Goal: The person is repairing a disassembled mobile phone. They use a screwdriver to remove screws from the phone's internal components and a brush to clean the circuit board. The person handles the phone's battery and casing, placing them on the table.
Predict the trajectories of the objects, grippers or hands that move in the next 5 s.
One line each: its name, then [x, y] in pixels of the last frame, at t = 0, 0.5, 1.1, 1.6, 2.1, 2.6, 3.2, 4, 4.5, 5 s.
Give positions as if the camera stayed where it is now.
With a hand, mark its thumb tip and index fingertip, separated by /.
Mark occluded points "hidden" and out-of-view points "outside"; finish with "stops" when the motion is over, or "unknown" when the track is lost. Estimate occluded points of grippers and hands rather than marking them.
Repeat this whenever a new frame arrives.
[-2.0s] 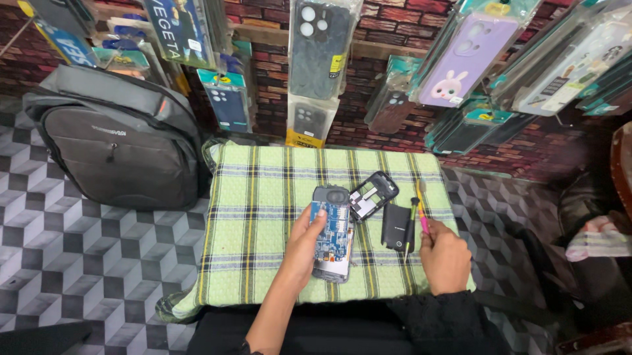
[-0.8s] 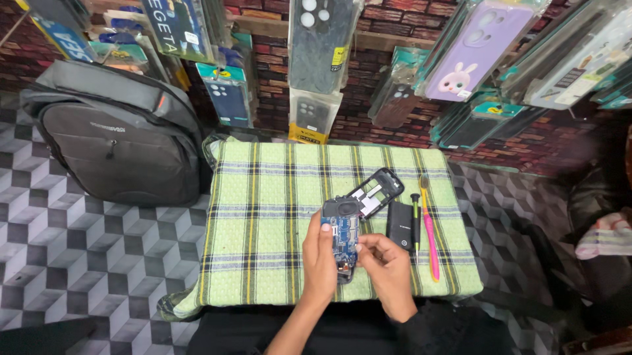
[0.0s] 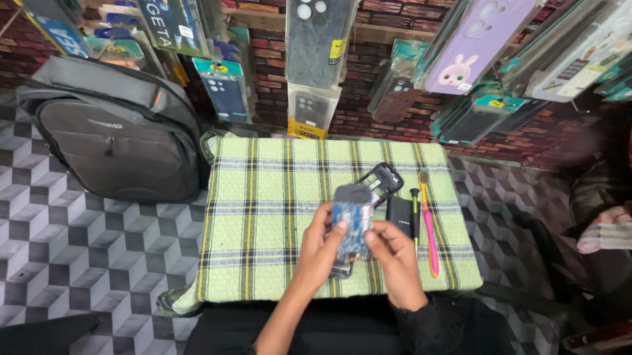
blue phone circuit board: [352, 222] [364, 215] [374, 211] [340, 242] [339, 241] [338, 243] [337, 243] [331, 244] [335, 248] [337, 248]
gray phone front housing: [341, 261] [340, 259] [338, 244] [340, 243] [339, 242] [338, 243] [337, 243] [331, 243] [335, 247] [337, 247]
left hand: [344, 221]/[346, 208] [351, 227]/[353, 212] [328, 213]/[326, 203] [326, 214]/[319, 205] [326, 218]/[319, 206] [326, 241]/[324, 210] [325, 237]/[321, 210] [326, 221]/[317, 208] [343, 229]/[342, 214] [343, 233]/[343, 217]
right hand: [367, 237]/[360, 230] [378, 229]/[373, 223] [384, 227]/[381, 221] [347, 254]/[358, 229] [343, 254]/[352, 240] [350, 253]/[357, 232] [347, 256]/[355, 229] [363, 235]/[363, 225] [359, 230]/[356, 220] [364, 234]/[360, 222]

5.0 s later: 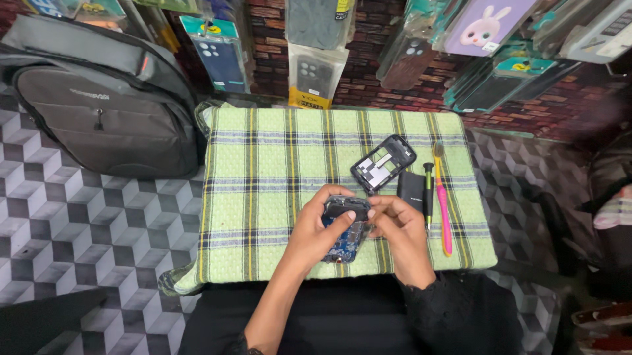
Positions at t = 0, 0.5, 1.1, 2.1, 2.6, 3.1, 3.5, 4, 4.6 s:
blue phone circuit board: [345, 231] [357, 230] [355, 230] [353, 230] [355, 231] [357, 235] [353, 234] [339, 216] [346, 219]
gray phone front housing: [345, 230] [357, 229] [355, 229] [353, 229] [355, 230] [357, 234] [353, 233] [339, 215] [346, 218]
left hand: [352, 216]/[351, 198] [365, 218]/[361, 201] [361, 216]/[358, 200] [358, 214]/[355, 197] [362, 218]/[360, 201] [364, 219]/[362, 202] [357, 214]/[356, 198] [335, 193]/[337, 177] [345, 198]/[346, 182]
right hand: [373, 215]/[369, 203] [381, 215]/[377, 210] [379, 214]/[378, 209] [378, 218]/[374, 206] [380, 220]/[379, 212] [383, 216]/[383, 213] [390, 205]/[379, 208] [349, 234]/[346, 210] [337, 241]/[349, 209]

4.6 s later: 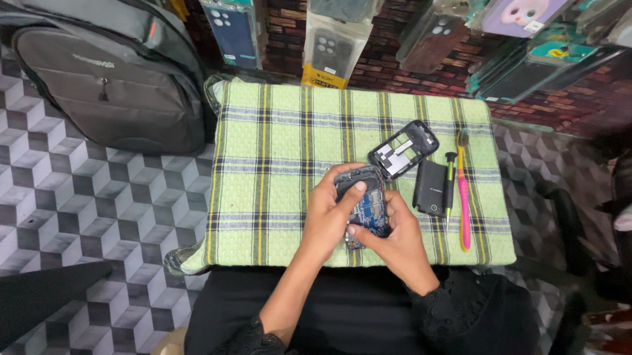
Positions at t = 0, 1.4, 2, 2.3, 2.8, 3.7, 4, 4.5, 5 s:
blue phone circuit board: [362, 207] [356, 210] [357, 213] [313, 186] [283, 175] [309, 182] [325, 186] [325, 190] [335, 190]
gray phone front housing: [362, 206] [356, 209] [357, 212] [312, 185] [282, 175] [309, 181] [325, 184] [325, 186] [333, 190]
black phone inner casing with white label: [403, 150] [403, 150] [403, 150] [407, 151] [402, 161] [416, 154] [396, 163] [365, 174] [335, 189]
left hand: [363, 185]/[365, 169] [360, 182]/[361, 173] [363, 185]/[375, 183] [307, 157]/[318, 144] [262, 148]/[272, 137] [299, 152]/[309, 141] [319, 154]/[331, 144] [291, 153]/[329, 147] [290, 153]/[340, 151]
right hand: [351, 229]/[365, 197] [369, 212]/[362, 204] [385, 207]/[369, 206] [398, 186]/[399, 170] [382, 190]/[395, 175] [459, 176]/[450, 163] [430, 189]/[430, 160] [400, 205]/[401, 172] [357, 234]/[365, 204]

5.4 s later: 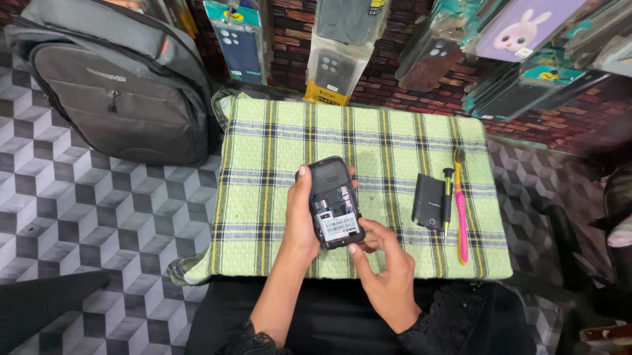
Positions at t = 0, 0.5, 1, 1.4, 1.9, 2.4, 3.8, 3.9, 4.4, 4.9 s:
blue phone circuit board: [335, 204] [336, 204] [337, 204] hidden hidden hidden [349, 216] [339, 209] [282, 191] [264, 190]
gray phone front housing: [334, 204] [334, 205] [333, 205] hidden hidden hidden [349, 215] [338, 208] [281, 190] [263, 189]
black phone inner casing with white label: [335, 203] [334, 203] [332, 204] [346, 208] [346, 205] [351, 206] [410, 171] stops
green and black screwdriver: [447, 200] [447, 200] [447, 200] [447, 200] [447, 200] [447, 200] [447, 200] [447, 200] [455, 194] [417, 189]
left hand: [300, 166]/[341, 167] [309, 166]/[344, 167] [312, 170]/[342, 170] [346, 184]/[352, 174] [347, 183]/[346, 176] [345, 178]/[346, 166] [355, 191]/[351, 184] [339, 184]/[337, 172] [265, 166]/[265, 154] [248, 165]/[248, 157]
right hand: [353, 246]/[364, 219] [352, 247]/[364, 222] [352, 246]/[362, 226] [363, 236]/[366, 211] [350, 243]/[365, 207] [361, 239]/[369, 207] [403, 193]/[418, 180] [419, 187]/[432, 178] [444, 202]/[462, 193] [419, 199]/[460, 157]

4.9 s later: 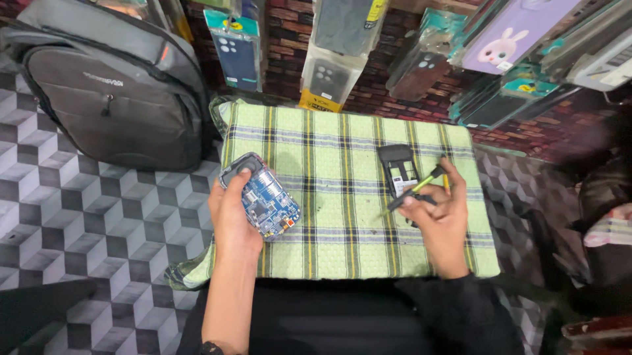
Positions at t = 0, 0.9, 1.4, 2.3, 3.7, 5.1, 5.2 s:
blue phone circuit board: [262, 196] [286, 216] [324, 233] [332, 237] [341, 237] [354, 241] [354, 240]
gray phone front housing: [261, 195] [286, 215] [324, 231] [332, 235] [341, 235] [354, 240] [354, 239]
green and black screwdriver: [415, 189] [361, 193] [407, 191] [408, 212] [395, 221] [403, 213] [396, 226]
left hand: [246, 172]/[246, 164] [291, 194]/[280, 165] [343, 215]/[347, 203] [346, 209]/[350, 209] [353, 216]/[356, 201] [365, 221]/[367, 205] [364, 219]/[367, 205]
right hand: [411, 203]/[447, 163] [361, 200]/[391, 185] [408, 197]/[450, 172] [388, 218]/[452, 205] [382, 220]/[427, 236] [391, 220]/[432, 217] [382, 221]/[429, 226]

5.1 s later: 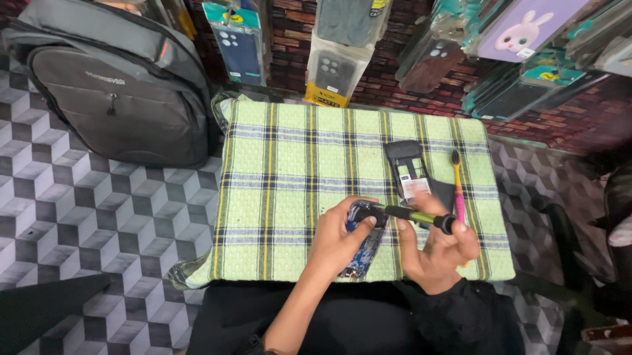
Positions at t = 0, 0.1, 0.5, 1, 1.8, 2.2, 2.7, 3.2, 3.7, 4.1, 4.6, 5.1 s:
blue phone circuit board: [362, 241] [362, 239] [364, 240] [365, 240] [368, 241] [369, 242] [368, 241] [369, 240] [367, 240] [368, 240] [369, 240] [308, 202]
gray phone front housing: [362, 240] [362, 238] [364, 239] [365, 239] [368, 240] [369, 241] [368, 240] [369, 239] [367, 239] [368, 239] [369, 239] [308, 201]
green and black screwdriver: [415, 216] [407, 231] [416, 225] [414, 223] [422, 217] [415, 217] [414, 223] [416, 220] [422, 222] [428, 215] [414, 213] [462, 188]
left hand: [373, 220]/[376, 203] [373, 218]/[376, 202] [375, 216]/[376, 203] [377, 216]/[377, 202] [379, 217]/[380, 205] [379, 218]/[380, 204] [378, 217]/[380, 205] [380, 216]/[381, 203] [378, 217]/[378, 204] [378, 216]/[378, 203] [376, 213]/[376, 200] [299, 177]/[294, 162]
right hand: [401, 219]/[446, 219] [392, 221]/[443, 229] [394, 219]/[447, 233] [396, 220]/[443, 230] [398, 218]/[453, 227] [411, 222]/[446, 226] [395, 220]/[446, 229] [404, 220]/[445, 228] [395, 217]/[451, 228] [400, 218]/[459, 222] [397, 212]/[434, 220] [436, 190]/[510, 184]

